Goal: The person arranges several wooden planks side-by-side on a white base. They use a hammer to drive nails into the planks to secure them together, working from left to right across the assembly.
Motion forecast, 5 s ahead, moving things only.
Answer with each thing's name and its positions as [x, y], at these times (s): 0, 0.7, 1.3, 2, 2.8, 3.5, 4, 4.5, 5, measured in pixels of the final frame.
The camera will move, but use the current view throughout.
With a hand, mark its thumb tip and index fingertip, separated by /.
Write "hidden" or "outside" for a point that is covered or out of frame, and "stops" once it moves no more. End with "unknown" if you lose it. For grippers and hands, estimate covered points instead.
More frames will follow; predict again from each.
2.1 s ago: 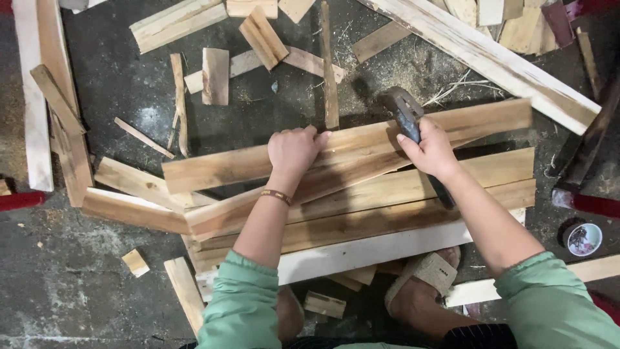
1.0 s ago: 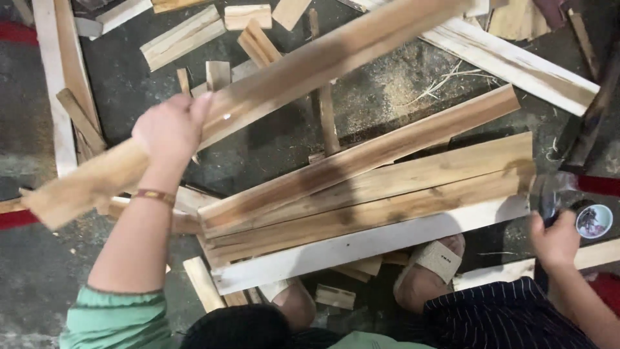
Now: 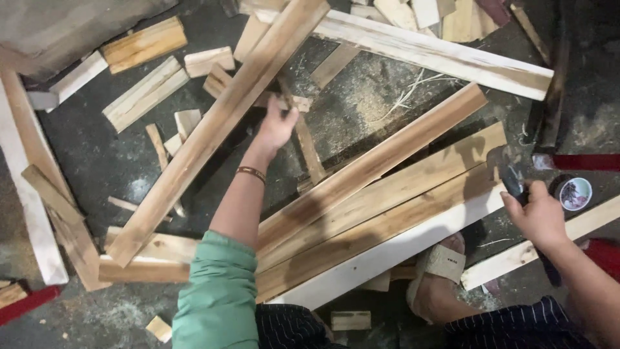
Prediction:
claw hammer with dark handle: [517, 190] [518, 187] [539, 184] [543, 183] [535, 218] [506, 261] stops
reddish-brown plank with pale edge: [351, 177] [353, 178] [349, 176] [350, 174] [341, 175] [338, 169] [338, 167] [355, 173] [360, 173]
thin dark wooden strip: [301, 131] [301, 111] [306, 105] stops
left hand: [299, 108]/[273, 95] [288, 96]/[301, 105] [304, 89]/[313, 98] [271, 253]/[248, 208] [251, 239]/[246, 200] [248, 232]/[252, 221] [254, 230]/[253, 199] [255, 232]/[253, 195] [280, 224]/[272, 194]
right hand: [506, 197]/[527, 189] [506, 191]/[526, 181] [526, 185]/[544, 183] [531, 183]/[556, 183] [520, 216]/[550, 201] [438, 143]/[444, 124] [418, 155]/[405, 126] [405, 176]/[396, 143] [407, 171]/[392, 144]

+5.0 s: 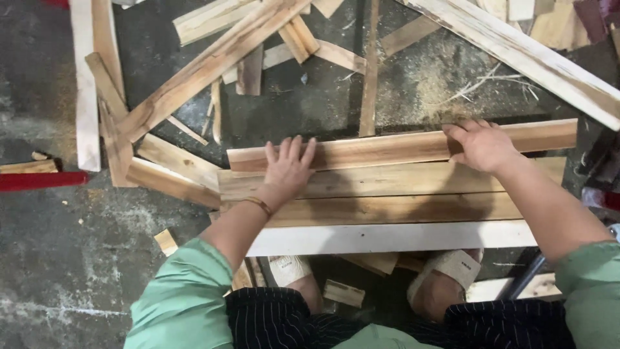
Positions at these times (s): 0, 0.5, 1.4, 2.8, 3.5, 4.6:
reddish-brown plank with pale edge: [402, 148] [394, 146] [384, 147] [381, 146] [380, 146] [390, 146]
left hand: [313, 170]/[314, 139] [293, 159]/[306, 132] [344, 150]/[337, 126] [384, 176]/[385, 144] stops
right hand: [453, 158]/[445, 127] [439, 145]/[438, 125] [438, 166]/[435, 130] [424, 171]/[426, 131] [545, 128]/[552, 119] [575, 245]/[583, 248]

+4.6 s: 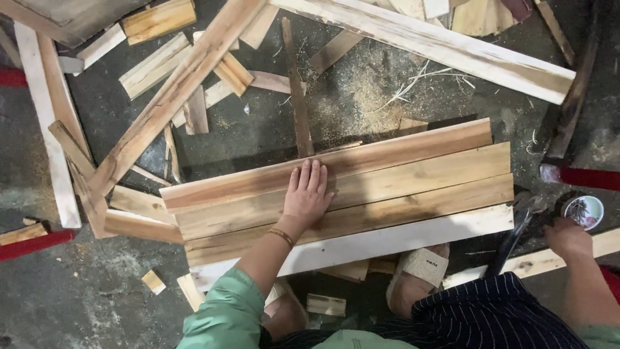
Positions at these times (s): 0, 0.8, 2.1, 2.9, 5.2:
right hand: [545, 227]/[555, 228] [548, 225]/[546, 227] [545, 228]/[548, 233] [542, 223]/[546, 218] [568, 177]/[564, 189]

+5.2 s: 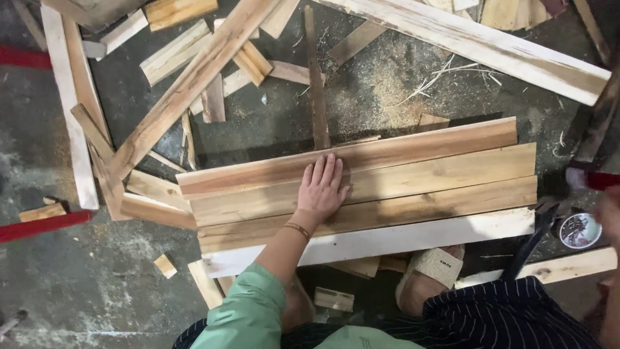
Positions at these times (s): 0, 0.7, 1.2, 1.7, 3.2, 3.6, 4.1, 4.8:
claw hammer with dark handle: [530, 242] [530, 242] [530, 242] [530, 242] [530, 242] [530, 242] [530, 242] [554, 242]
reddish-brown plank with pale edge: [349, 157] [336, 157] stops
small metal nail: hidden [334, 140] [327, 155] [329, 156] [325, 156] [322, 156] [329, 159] [330, 159]
left hand: [347, 188]/[339, 161] [347, 184]/[338, 166] [322, 174]/[322, 165] [320, 166]/[321, 160] [329, 161]/[326, 159] stops
right hand: [595, 182]/[590, 195] [338, 148]/[335, 140] [334, 155]/[333, 153] [334, 158]/[335, 156] [328, 160]/[327, 162] [325, 163]/[322, 157] [589, 200]/[596, 202] [535, 246]/[546, 254]

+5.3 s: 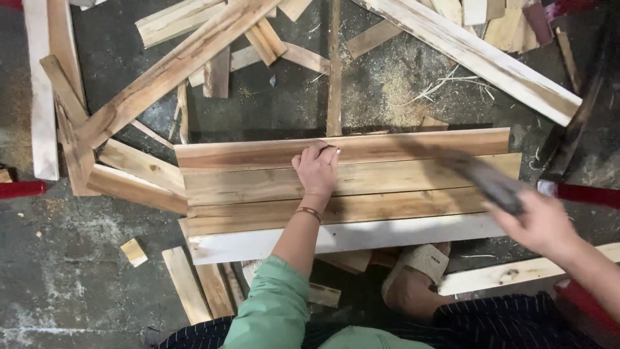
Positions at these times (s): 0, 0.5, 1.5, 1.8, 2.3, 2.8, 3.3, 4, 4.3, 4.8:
claw hammer with dark handle: [499, 192] [374, 170] [371, 174] [377, 171] [372, 172] [376, 169] [376, 168] [377, 167] [371, 172] [376, 170]
right hand: [491, 211]/[499, 192] [377, 187]/[389, 176] [373, 187]/[387, 181] [378, 185]/[391, 178] [372, 186]/[386, 177] [374, 184]/[387, 176] [375, 183]/[388, 176] [376, 180]/[390, 172] [374, 186]/[387, 176] [374, 185]/[389, 177]

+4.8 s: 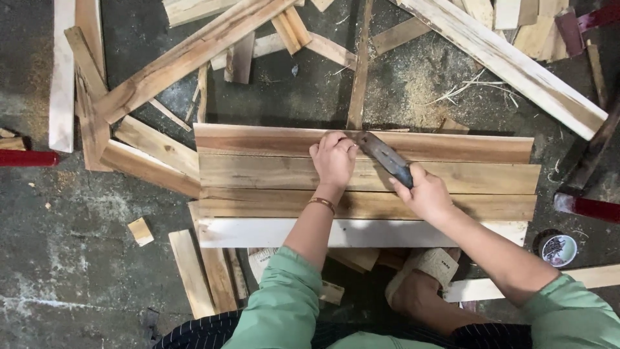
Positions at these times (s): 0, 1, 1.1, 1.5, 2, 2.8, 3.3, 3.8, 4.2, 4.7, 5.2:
claw hammer with dark handle: [397, 169] [399, 171] [394, 173] [402, 172] [387, 169] [397, 172] [389, 169] [493, 212] [500, 234] [496, 231] [494, 236]
left hand: [355, 149]/[353, 146] [346, 135]/[332, 135] [346, 135]/[333, 135] [345, 133]/[333, 137] [346, 133]/[334, 133] [345, 132]/[334, 134] [344, 132]/[333, 135] [339, 132]/[340, 130] [339, 132]/[336, 141] [359, 139]/[342, 127] [368, 137]/[345, 126]
right hand: [392, 185]/[408, 178] [395, 187]/[411, 180] [391, 188]/[406, 182] [392, 187]/[407, 183] [386, 188]/[399, 183] [386, 186]/[402, 184] [387, 190]/[400, 185] [490, 228]/[497, 219] [493, 252]/[508, 247] [487, 249]/[501, 248] [485, 253]/[497, 248]

